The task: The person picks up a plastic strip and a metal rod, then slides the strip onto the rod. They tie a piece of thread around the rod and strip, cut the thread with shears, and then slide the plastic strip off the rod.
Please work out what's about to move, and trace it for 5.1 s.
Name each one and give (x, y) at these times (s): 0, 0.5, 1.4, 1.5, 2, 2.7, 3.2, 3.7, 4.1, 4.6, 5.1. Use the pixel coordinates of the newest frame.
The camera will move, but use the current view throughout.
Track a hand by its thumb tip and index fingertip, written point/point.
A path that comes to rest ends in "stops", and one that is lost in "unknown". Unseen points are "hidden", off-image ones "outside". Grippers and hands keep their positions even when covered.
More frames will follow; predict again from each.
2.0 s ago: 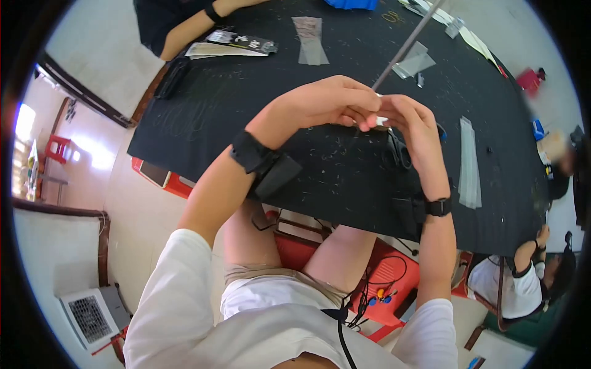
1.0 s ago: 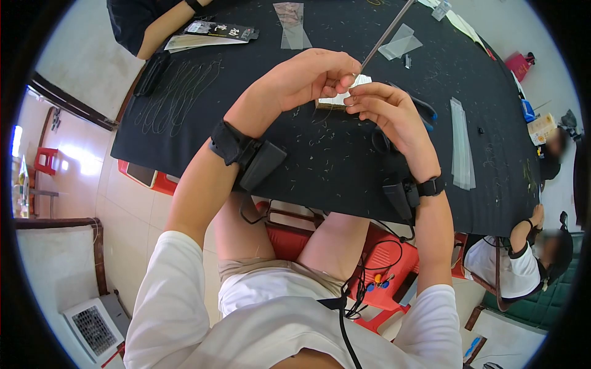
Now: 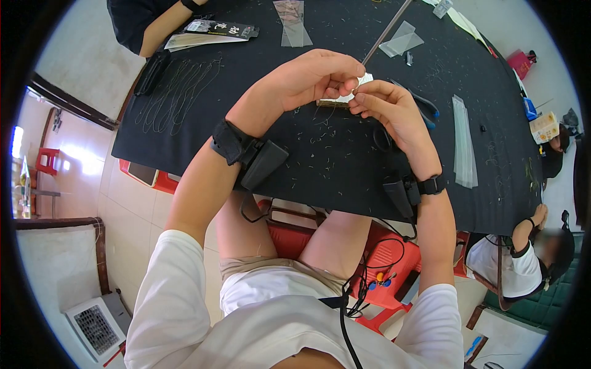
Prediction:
thin thread loop: (355, 90) (348, 53) (365, 85) (365, 85) (365, 78) (366, 76) (373, 70) (376, 71) (376, 78) stops
left hand: (361, 65)/(359, 79) (340, 40)/(341, 41) (361, 87)/(359, 82) (361, 85)/(359, 82) (359, 82)/(358, 79) (360, 76)/(360, 76) (369, 76)/(371, 78) (370, 70)/(372, 76) (370, 79)/(373, 80) stops
right hand: (363, 97)/(354, 92) (370, 91)/(361, 87) (370, 92)/(363, 86) (369, 92)/(363, 86) (372, 89)/(367, 76) (374, 86)/(366, 78) (379, 86)/(371, 79) (381, 86)/(375, 83) (379, 89)/(372, 86) (381, 91)/(373, 88) (383, 90)/(376, 89)

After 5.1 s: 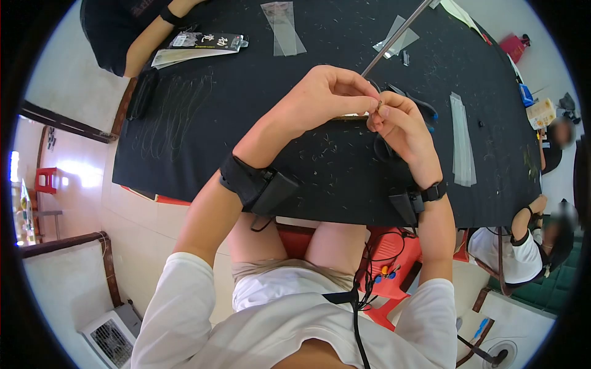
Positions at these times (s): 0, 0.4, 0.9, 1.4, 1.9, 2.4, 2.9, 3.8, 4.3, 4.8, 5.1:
thin thread loop: (380, 98) (377, 100) (373, 99) (374, 99) (379, 98) (380, 99) (381, 99) (380, 101) (381, 99) (382, 103) (385, 111)

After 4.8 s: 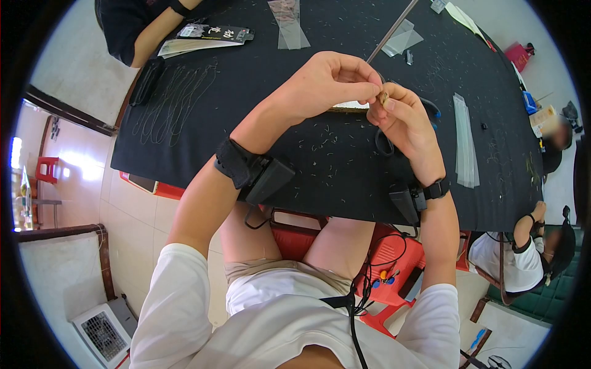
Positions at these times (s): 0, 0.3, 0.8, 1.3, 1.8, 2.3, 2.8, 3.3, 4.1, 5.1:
thin thread loop: (383, 89) (386, 97) (384, 111) (379, 116) (371, 124) (349, 119) (363, 76) (367, 76) stops
black shears: (384, 142) (384, 142) (384, 142) (384, 142) (384, 142) (384, 142) (389, 130) (424, 158) (384, 134) (395, 230)
left hand: (376, 92)/(380, 90) (379, 87)/(381, 89) (377, 102)/(380, 99) (373, 110)/(370, 109) (362, 119)/(361, 118) (361, 104)/(361, 103) (361, 72)/(358, 80) stops
right hand: (388, 100)/(378, 97) (392, 103)/(381, 104) (392, 113)/(379, 115) (386, 115)/(374, 118) (378, 123)/(366, 126) (393, 108)/(380, 113) (392, 147)/(408, 149) (425, 156)/(420, 160) (378, 159)/(403, 151) (416, 239)/(383, 254)

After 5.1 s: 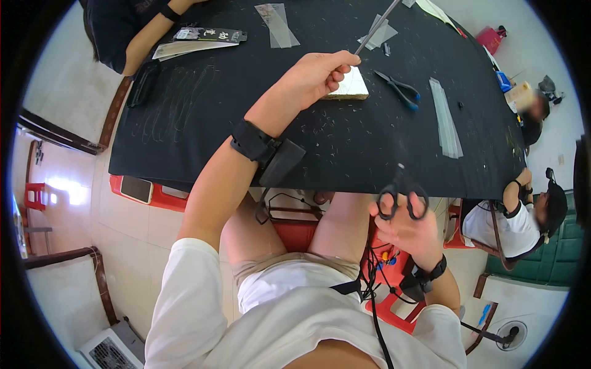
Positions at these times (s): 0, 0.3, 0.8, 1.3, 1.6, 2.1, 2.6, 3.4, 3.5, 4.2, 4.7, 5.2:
thin thread loop: (360, 61) (359, 60) (360, 58) (360, 56) (360, 57) (361, 56) (361, 54) (364, 58) (364, 58) (371, 62) (371, 65) (388, 32)
black shears: (401, 186) (412, 182) (386, 95) (378, 92) (380, 92) (378, 90) (376, 91) (393, 101) (388, 110) (378, 110) stops
left hand: (354, 60)/(349, 69) (354, 58)/(348, 67) (354, 58)/(349, 65) (353, 57)/(347, 66) (355, 57)/(350, 66) (354, 55)/(354, 62) (354, 55)/(358, 60) (359, 59)/(355, 67) (358, 59)/(355, 67) (365, 63)/(365, 63) (368, 66)/(367, 67) (367, 56)/(369, 65)
right hand: (421, 192)/(393, 212) (421, 198)/(397, 212) (387, 119)/(406, 111) (382, 114)/(400, 111) (383, 113)/(401, 110) (380, 112)/(396, 107) (378, 112)/(394, 110) (393, 113)/(404, 120) (391, 118)/(404, 124) (385, 66)/(377, 65) (383, 65)/(376, 64) (427, 9)/(420, 8)

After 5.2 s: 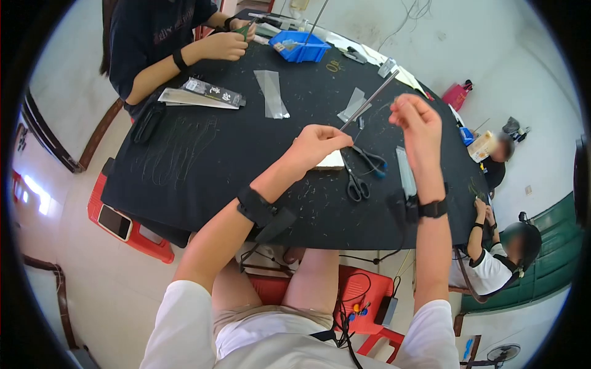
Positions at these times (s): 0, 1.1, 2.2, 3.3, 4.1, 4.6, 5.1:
thin thread loop: (368, 120) (375, 106) (368, 112) (367, 110) (366, 107) stops
clear plastic sleeve strip: (355, 103) (355, 103) (355, 103) (355, 103) (357, 106) (359, 98) (359, 66)
right hand: (400, 101)/(395, 100) (406, 72)/(400, 72) (387, 107)/(385, 106) (344, 147)/(341, 146) (357, 114)/(357, 109) (365, 101)/(364, 95) (399, 84)/(391, 72)

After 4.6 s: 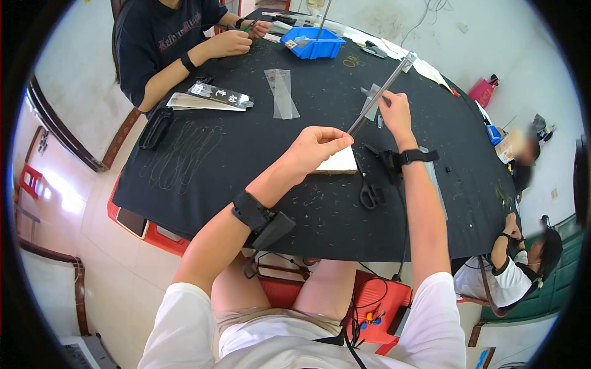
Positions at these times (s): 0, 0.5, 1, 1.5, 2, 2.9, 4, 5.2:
clear plastic sleeve strip: (374, 95) (363, 58) (428, 68) (382, 73) (410, 116) (402, 166) (399, 161) (377, 131)
right hand: (381, 98)/(380, 92) (413, 76)/(404, 63) (447, 73)/(442, 49) (449, 78)/(445, 56) (420, 115)/(411, 112) (430, 176)/(408, 148) (418, 160)/(417, 162) (402, 95)/(399, 110)

